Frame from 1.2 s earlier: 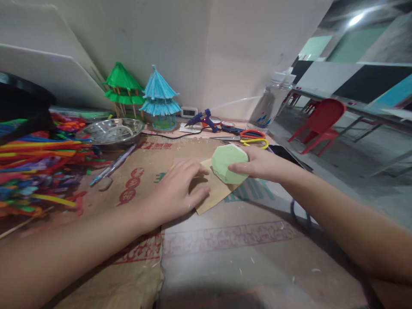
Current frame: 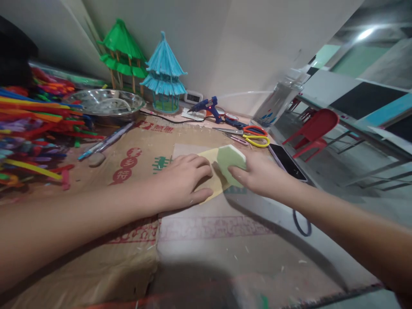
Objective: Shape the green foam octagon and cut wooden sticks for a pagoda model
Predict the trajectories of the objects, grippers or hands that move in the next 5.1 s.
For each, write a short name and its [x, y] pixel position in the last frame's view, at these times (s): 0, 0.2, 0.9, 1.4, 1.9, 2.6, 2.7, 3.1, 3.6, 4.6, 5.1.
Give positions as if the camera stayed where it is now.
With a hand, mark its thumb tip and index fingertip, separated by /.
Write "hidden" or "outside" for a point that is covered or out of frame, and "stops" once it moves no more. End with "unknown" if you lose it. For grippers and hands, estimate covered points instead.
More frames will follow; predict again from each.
green foam octagon: [231, 166] [220, 147] [229, 158] [229, 156] [226, 160] [228, 140] [235, 139] [227, 146] [228, 153] [222, 154] [228, 162]
left hand: [211, 191]/[211, 180] [211, 191]/[212, 178] [216, 163]/[212, 174] [213, 188]/[207, 179] [212, 189]/[205, 182] [210, 187]/[207, 179] [209, 180]/[207, 179] [212, 169]/[206, 166] [211, 165]/[204, 172] [208, 182]/[203, 179] [209, 183]/[203, 179]
right hand: [229, 166]/[225, 164] [220, 150]/[215, 146] [234, 153]/[226, 160] [223, 161]/[221, 151] [220, 169]/[213, 156] [221, 144]/[220, 143] [229, 140]/[229, 144] [228, 148]/[222, 151] [229, 149]/[222, 146] [225, 159]/[219, 136] [228, 166]/[220, 143]

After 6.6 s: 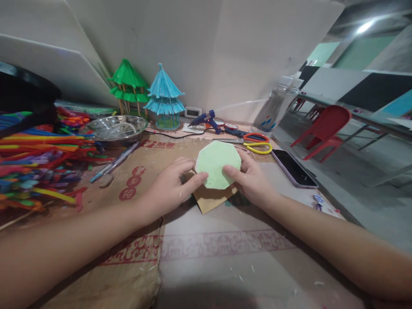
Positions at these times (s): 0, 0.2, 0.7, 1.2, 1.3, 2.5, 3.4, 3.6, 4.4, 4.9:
green foam octagon: [218, 165] [219, 158] [233, 157] [226, 170] [219, 163] [223, 149] [219, 159] [221, 159] [222, 158] [226, 164]
left hand: [207, 173]/[203, 180] [207, 169]/[203, 178] [213, 195]/[212, 185] [212, 202]/[212, 192] [212, 201]/[212, 191] [210, 198]/[211, 188] [206, 171]/[203, 183] [202, 165]/[205, 178] [207, 174]/[200, 186] [208, 195]/[205, 186]
right hand: [224, 165]/[220, 149] [228, 175]/[217, 150] [224, 166]/[221, 156] [225, 178]/[217, 171] [221, 171]/[214, 163] [221, 152]/[218, 144] [222, 160]/[219, 165] [222, 160]/[219, 166] [225, 160]/[216, 166] [224, 162]/[219, 146]

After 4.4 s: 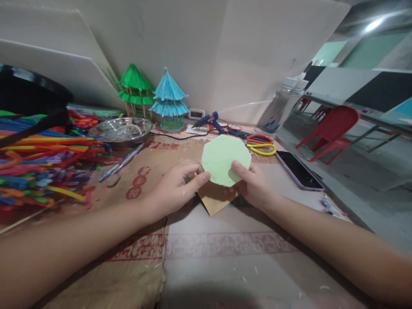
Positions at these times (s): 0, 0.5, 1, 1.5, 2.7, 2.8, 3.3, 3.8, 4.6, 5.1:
green foam octagon: [226, 160] [230, 165] [233, 174] [244, 184] [226, 173] [226, 174] [226, 163] [234, 176] [229, 169] [224, 165]
tan sandpaper sheet: [216, 193] [220, 189] [217, 187] [217, 186] [213, 201] [213, 201] [213, 201] [213, 201] [220, 191] [220, 191]
left hand: [211, 175]/[203, 187] [211, 195]/[208, 187] [212, 197]/[206, 191] [212, 197]/[206, 191] [202, 166]/[202, 181] [205, 168]/[202, 183] [212, 175]/[210, 181] [211, 170]/[204, 187] [215, 201]/[213, 191] [214, 201]/[214, 191]
right hand: [228, 161]/[220, 167] [228, 163]/[222, 148] [230, 170]/[220, 154] [240, 181]/[228, 166] [231, 173]/[222, 167] [231, 173]/[222, 167] [230, 173]/[222, 164] [228, 191]/[244, 140] [228, 177]/[226, 156] [228, 172]/[223, 154]

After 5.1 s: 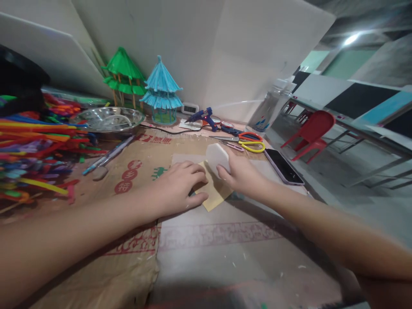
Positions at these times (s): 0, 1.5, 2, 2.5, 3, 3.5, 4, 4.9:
green foam octagon: [218, 160] [214, 166] [215, 169] [220, 158] [227, 176] [196, 159] [183, 145] [183, 146]
tan sandpaper sheet: [213, 185] [215, 194] [215, 194] [215, 189] [207, 181] stops
left hand: [207, 195]/[207, 185] [205, 162]/[199, 170] [203, 157]/[196, 172] [208, 195]/[213, 169] [205, 181]/[213, 164] [195, 153]/[194, 147] [179, 141]/[179, 139] [181, 142]/[180, 139]
right hand: [222, 167]/[217, 149] [222, 164]/[212, 157] [223, 161]/[213, 154] [229, 147]/[226, 157] [240, 145]/[224, 153] [224, 178]/[210, 157] [234, 214]/[220, 183] [249, 135]/[249, 152]

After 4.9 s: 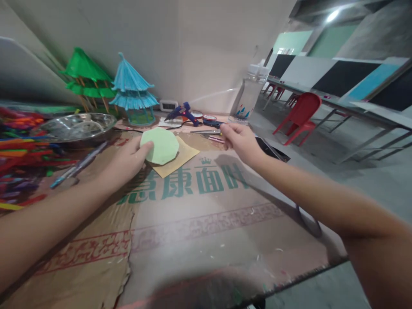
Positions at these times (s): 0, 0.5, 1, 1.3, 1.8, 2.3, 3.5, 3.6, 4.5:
green foam octagon: [160, 146] [168, 153] [176, 161] [177, 152] [187, 149] [192, 146] [186, 147] [190, 152] [190, 145]
tan sandpaper sheet: [175, 157] [175, 157] [175, 157] [175, 157] [175, 157] [175, 157] [188, 177] [187, 176] [183, 175]
right hand: [219, 126]/[224, 143] [217, 133]/[218, 147] [217, 140]/[213, 142] [206, 147]/[196, 147] [191, 152]/[187, 150] [182, 163]/[187, 164] [188, 159]/[184, 156] [191, 165]/[186, 162] [188, 152]/[189, 153]

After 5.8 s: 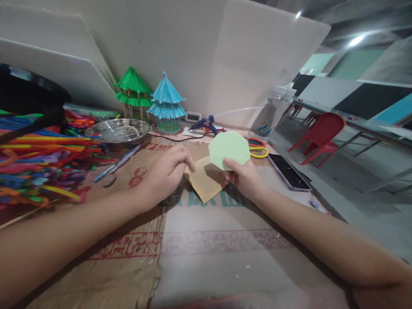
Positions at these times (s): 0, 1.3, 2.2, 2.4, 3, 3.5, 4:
green foam octagon: [229, 150] [217, 167] [223, 164] [219, 158] [225, 168] [215, 160] [215, 160]
left hand: [183, 163]/[191, 170] [204, 188]/[204, 183] [204, 188]/[202, 184] [204, 189]/[202, 184] [202, 189]/[202, 185] [199, 175]/[200, 174] [200, 166]/[194, 177]
right hand: [222, 159]/[227, 170] [213, 168]/[209, 156] [219, 166]/[210, 151] [219, 162]/[211, 147] [223, 169]/[216, 165] [216, 160]/[214, 164] [217, 160]/[216, 167]

